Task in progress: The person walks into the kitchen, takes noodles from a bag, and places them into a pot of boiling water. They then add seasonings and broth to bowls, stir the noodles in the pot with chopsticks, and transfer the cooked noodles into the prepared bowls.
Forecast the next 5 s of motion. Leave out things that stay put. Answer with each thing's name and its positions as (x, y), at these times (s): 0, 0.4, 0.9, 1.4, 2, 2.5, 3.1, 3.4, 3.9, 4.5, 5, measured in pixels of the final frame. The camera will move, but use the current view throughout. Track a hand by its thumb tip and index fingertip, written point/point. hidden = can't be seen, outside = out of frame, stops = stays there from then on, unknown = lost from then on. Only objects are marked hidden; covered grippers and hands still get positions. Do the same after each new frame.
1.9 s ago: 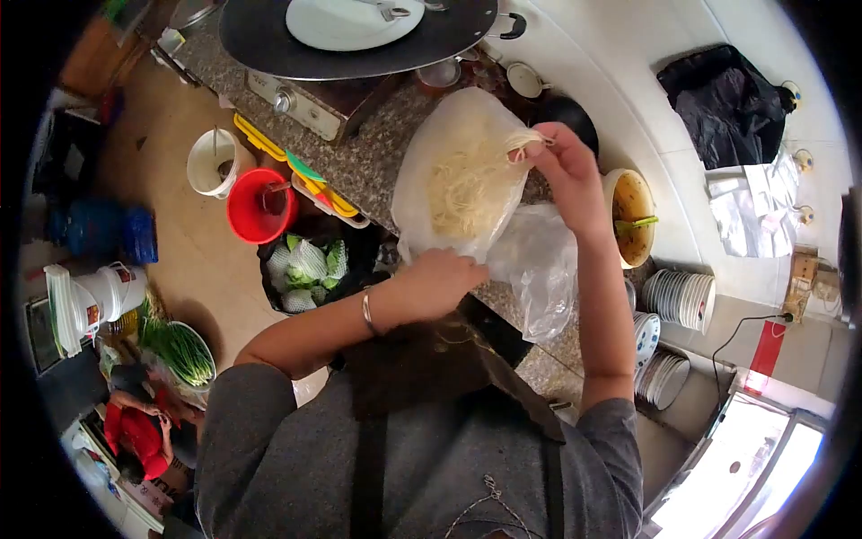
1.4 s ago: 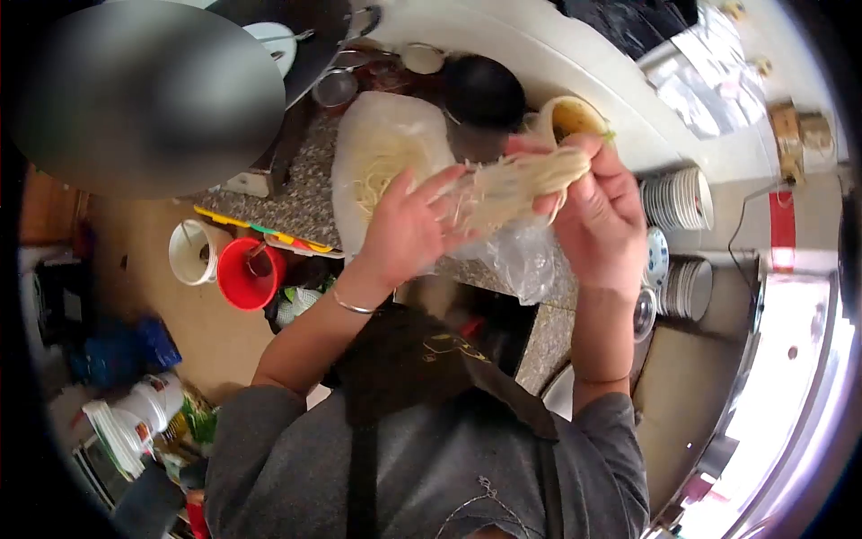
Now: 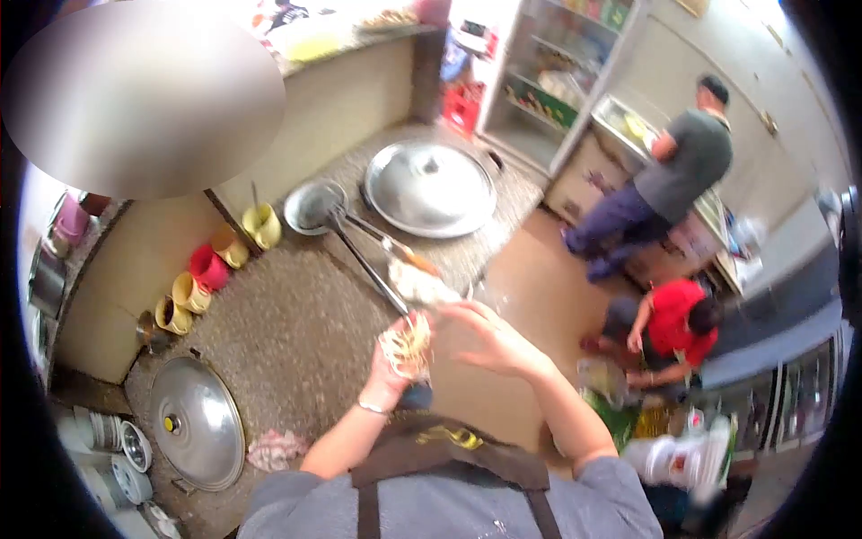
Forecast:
handful of noodles: (408, 345) (340, 277) (339, 288) (412, 185) hidden hidden hidden hidden hidden hidden hidden
steel pot lid with dark knob: (430, 187) (430, 187) (429, 182) (460, 140) (436, 182) (430, 189) stops
pink and white rag: (277, 449) (277, 449) (277, 449) (277, 449) (277, 449) (277, 449) (277, 449) (277, 449) (340, 299) (279, 410) (296, 412)
left hand: (398, 322)/(410, 315) (327, 261)/(330, 252) (316, 279)/(317, 266) (394, 171)/(400, 173) (373, 380)/(373, 375) (390, 455)/(389, 451) outside outside outside/(305, 534) (255, 496)/(256, 490) (199, 538)/(206, 537)
right hand: (455, 354)/(447, 309) (449, 212)/(447, 194) (435, 165)/(435, 154) (474, 106)/(475, 101) (436, 155)/(436, 146) (436, 164)/(434, 153) (333, 384)/(323, 377) (268, 455)/(253, 449) (343, 302)/(335, 293) (280, 411)/(268, 416) (179, 445)/(182, 444)

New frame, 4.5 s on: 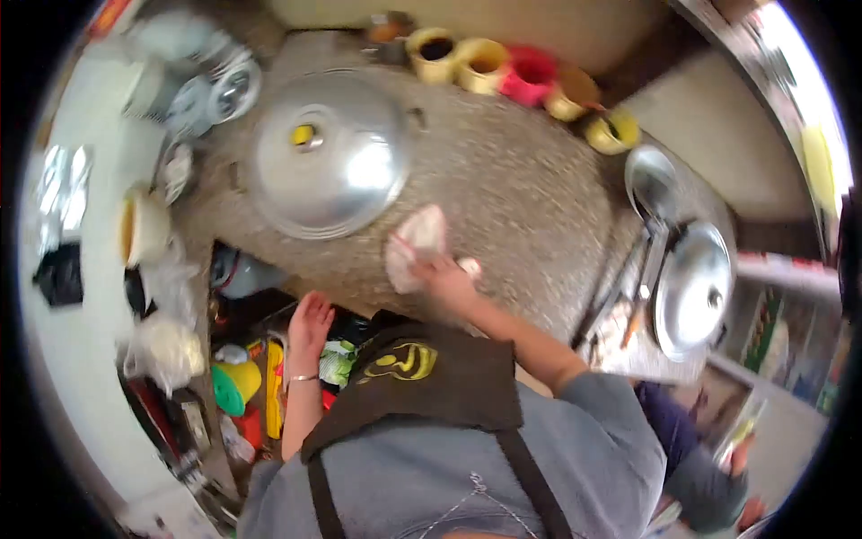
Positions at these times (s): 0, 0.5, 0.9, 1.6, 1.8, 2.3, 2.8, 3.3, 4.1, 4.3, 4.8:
white bowl: hidden (133, 88) (133, 88) (125, 117) (165, 148) (308, 234) (570, 260) (582, 251) (578, 257) stops
white bowl: hidden hidden hidden (112, 106) (130, 93) (115, 97) (228, 152) (498, 225) stops
long steel spoon: (633, 111) (633, 111) (633, 111) (633, 111) (633, 111) (633, 111) (633, 111) (633, 111) (633, 111) (633, 111) (619, 159)
left hand: (308, 299)/(315, 295) (195, 250)/(203, 255) (134, 245)/(138, 242) (106, 128)/(115, 135) (125, 111)/(128, 117) (98, 101)/(99, 105) (178, 168)/(185, 166) (459, 228)/(449, 235) (478, 194)/(469, 202) (561, 177)/(556, 157) (613, 165)/(610, 170)
right hand: (432, 279)/(417, 268) (291, 192)/(295, 190) (132, 103)/(149, 103) (133, 111)/(138, 114) (174, 137)/(187, 144) (337, 272)/(352, 287) (572, 295)/(568, 299) (579, 283)/(569, 289) (578, 289)/(567, 305) (571, 300)/(573, 301) (643, 297)/(630, 298)

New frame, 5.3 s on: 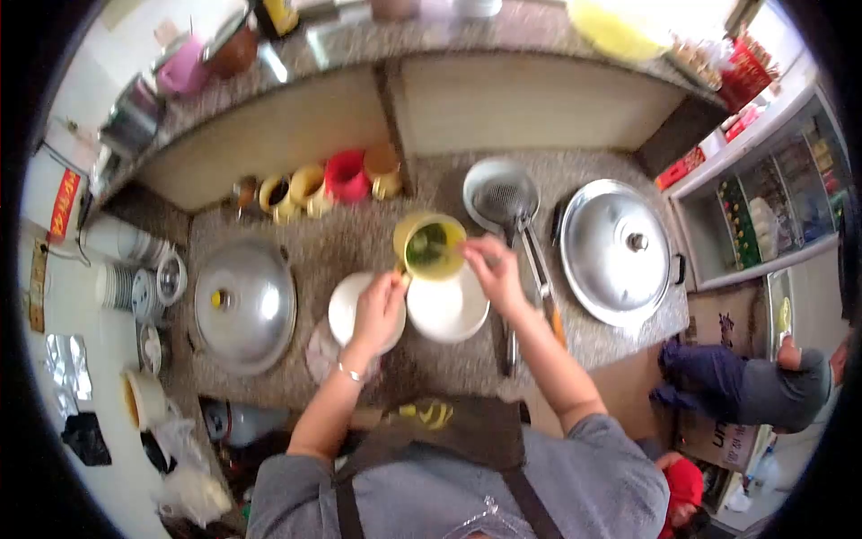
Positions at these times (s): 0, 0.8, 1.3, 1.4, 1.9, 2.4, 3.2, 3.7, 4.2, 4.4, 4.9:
yellow mug of chopped scallions: (431, 247) (425, 283) (411, 278) (401, 277) (411, 290) (335, 302) (334, 311) (320, 312) (359, 309) (382, 301) (387, 286)
long steel spoon: (455, 248) (466, 298) (479, 293) (481, 294) (454, 297) (405, 297) (396, 309) (395, 308) (409, 315) (432, 308) (482, 298)
left hand: (403, 287)/(400, 285) (393, 326)/(391, 317) (390, 317)/(387, 311) (383, 313)/(378, 310) (385, 329)/(383, 321) (325, 342)/(322, 338) (325, 357)/(320, 351) (313, 354)/(308, 349) (341, 356)/(336, 349) (360, 347)/(356, 341) (371, 328)/(368, 323)
right hand: (466, 255)/(462, 246) (476, 318)/(468, 314) (501, 314)/(489, 309) (497, 320)/(489, 313) (456, 312)/(451, 310) (416, 313)/(406, 313) (390, 319)/(382, 319) (392, 339)/(383, 334) (399, 328)/(391, 325) (439, 322)/(428, 319) (497, 332)/(492, 323)

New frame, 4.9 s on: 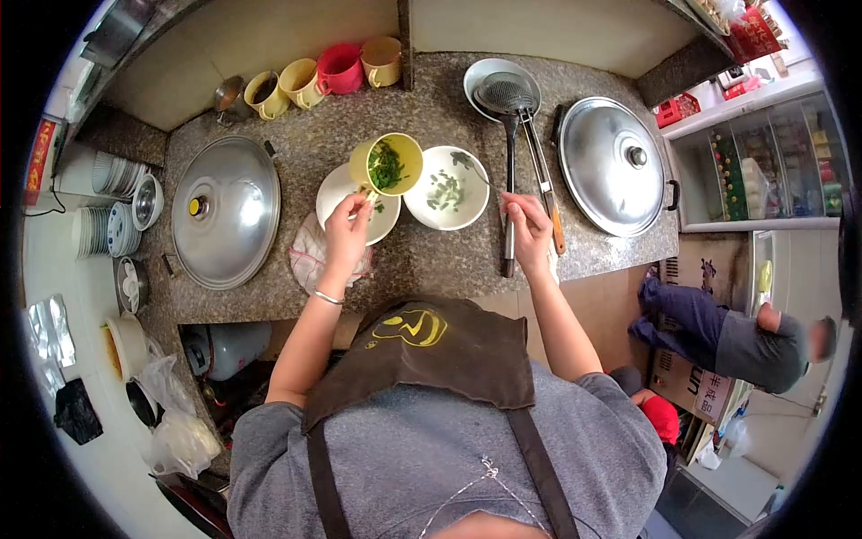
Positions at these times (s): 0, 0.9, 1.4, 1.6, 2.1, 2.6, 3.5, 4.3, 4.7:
yellow mug of chopped scallions: (387, 164) (307, 203) (341, 185) (399, 155) (435, 95) (439, 59) stops
long steel spoon: (486, 182) (402, 189) (407, 178) (425, 178) (459, 101) (449, 36) stops
orange-yellow mug of pale seasoning: (382, 62) (382, 62) (382, 62) (382, 62) (382, 62) (382, 62) (400, 125) (430, 187) (442, 186)
small orange spoon: hidden hidden hidden hidden hidden hidden (436, 136) (457, 193) (456, 211)
left hand: (369, 205)/(365, 201) (298, 248)/(296, 244) (316, 229)/(316, 225) (364, 195)/(366, 191) (424, 112)/(427, 116) (380, 78)/(364, 73) (372, 170)/(370, 173) (396, 225)/(384, 225) (413, 219)/(401, 218)
right hand: (510, 206)/(504, 197) (413, 194)/(404, 192) (427, 185)/(418, 179) (436, 204)/(443, 171) (548, 269)/(565, 253) (560, 259)/(576, 246) (487, 227)/(523, 188) (470, 225)/(468, 212) (482, 228)/(477, 220)

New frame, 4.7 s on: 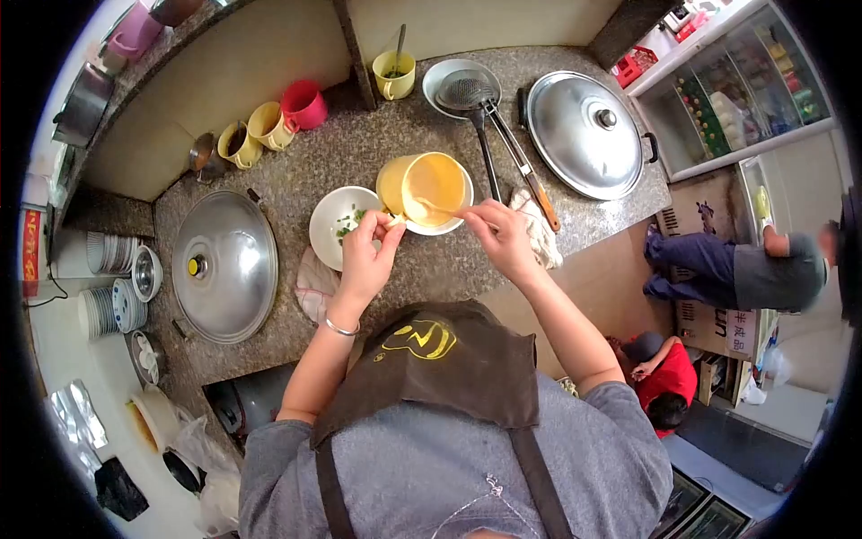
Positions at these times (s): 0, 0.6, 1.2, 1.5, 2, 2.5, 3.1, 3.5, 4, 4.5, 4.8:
orange-yellow mug of pale seasoning: (423, 189) (381, 197) (374, 216) (344, 227) (293, 279) (335, 168) (341, 93) stops
small orange spoon: (442, 209) (457, 186) (393, 225) (372, 236) (347, 210) (343, 178) hidden hidden hidden hidden hidden
yellow mug of dark sauce: (240, 144) (240, 144) (240, 144) (240, 144) (240, 144) (240, 144) (240, 144) (240, 144) (227, 142) (358, 184) (409, 206)
dark metal spoon: hidden hidden hidden hidden hidden hidden (233, 127) (228, 124) (220, 120) (377, 164) (427, 198)
left hand: (403, 226)/(391, 228) (370, 230)/(365, 235) (367, 254)/(359, 258) (339, 268)/(335, 272) (293, 314)/(294, 318) (314, 203)/(319, 209) (310, 118)/(296, 119) (236, 145)/(244, 147) (216, 171)/(227, 173) (332, 224)/(342, 229) (380, 241)/(385, 245)
right hand: (470, 219)/(464, 213) (491, 198)/(483, 194) (421, 226)/(414, 224) (404, 224)/(394, 229) (385, 220)/(375, 214) (391, 212)/(386, 170) (514, 222)/(518, 207) (502, 222)/(502, 212) (465, 186)/(464, 177) (382, 172)/(393, 140) (448, 188)/(449, 183)

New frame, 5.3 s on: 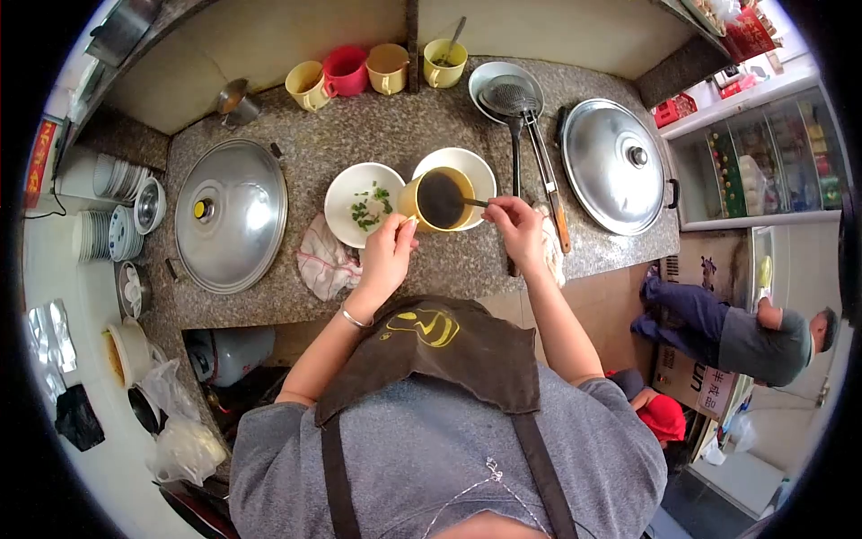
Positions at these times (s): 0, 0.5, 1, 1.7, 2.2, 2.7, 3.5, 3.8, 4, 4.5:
yellow mug of dark sauce: (438, 199) (402, 206) (397, 210) (326, 242) (330, 247) (352, 240) (263, 188) (245, 116) (261, 96) (272, 95)
dark metal spoon: (477, 203) (486, 191) (446, 195) (382, 195) (359, 208) (384, 208) (266, 187) hidden hidden hidden
left hand: (411, 223)/(409, 228) (378, 232)/(382, 238) (372, 238)/(375, 241) (311, 275)/(316, 277) (315, 281)/(321, 282) (336, 275)/(343, 277) (233, 220)/(242, 224) (217, 141)/(227, 144) (241, 113)/(250, 118) (233, 114)/(227, 117)
right hand: (493, 208)/(491, 202) (523, 207)/(521, 200) (491, 208)/(489, 198) (432, 194)/(429, 190) (419, 205)/(416, 198) (433, 200)/(428, 193) (317, 183)/(314, 171) (293, 187)/(300, 163) (340, 201)/(350, 180) (369, 217)/(379, 201)

